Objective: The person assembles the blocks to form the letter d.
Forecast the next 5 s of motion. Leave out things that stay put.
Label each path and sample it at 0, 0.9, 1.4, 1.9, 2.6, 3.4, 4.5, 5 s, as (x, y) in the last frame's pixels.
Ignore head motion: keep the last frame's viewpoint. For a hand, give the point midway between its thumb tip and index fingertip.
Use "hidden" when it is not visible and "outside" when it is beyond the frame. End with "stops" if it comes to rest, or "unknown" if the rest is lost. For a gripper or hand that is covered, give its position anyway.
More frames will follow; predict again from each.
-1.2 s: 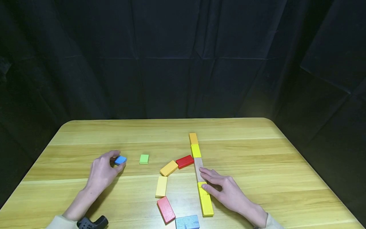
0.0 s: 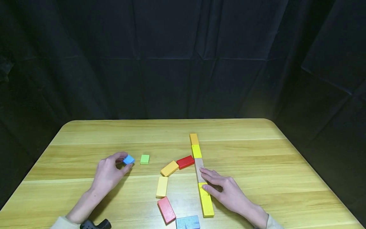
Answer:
small blue square block: (129, 160) (149, 168) (172, 187) (198, 213) (204, 222) stops
left hand: (139, 158) (159, 167) (180, 186) (205, 209) (212, 219) (211, 219) (186, 179) unknown

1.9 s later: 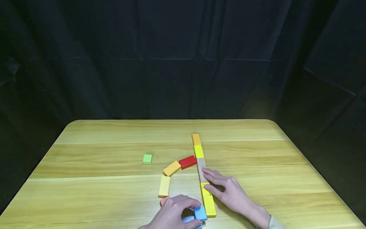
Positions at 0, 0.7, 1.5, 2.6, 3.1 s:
small blue square block: (200, 213) (206, 222) stops
left hand: (207, 209) (214, 218) (214, 219) (189, 179) unknown

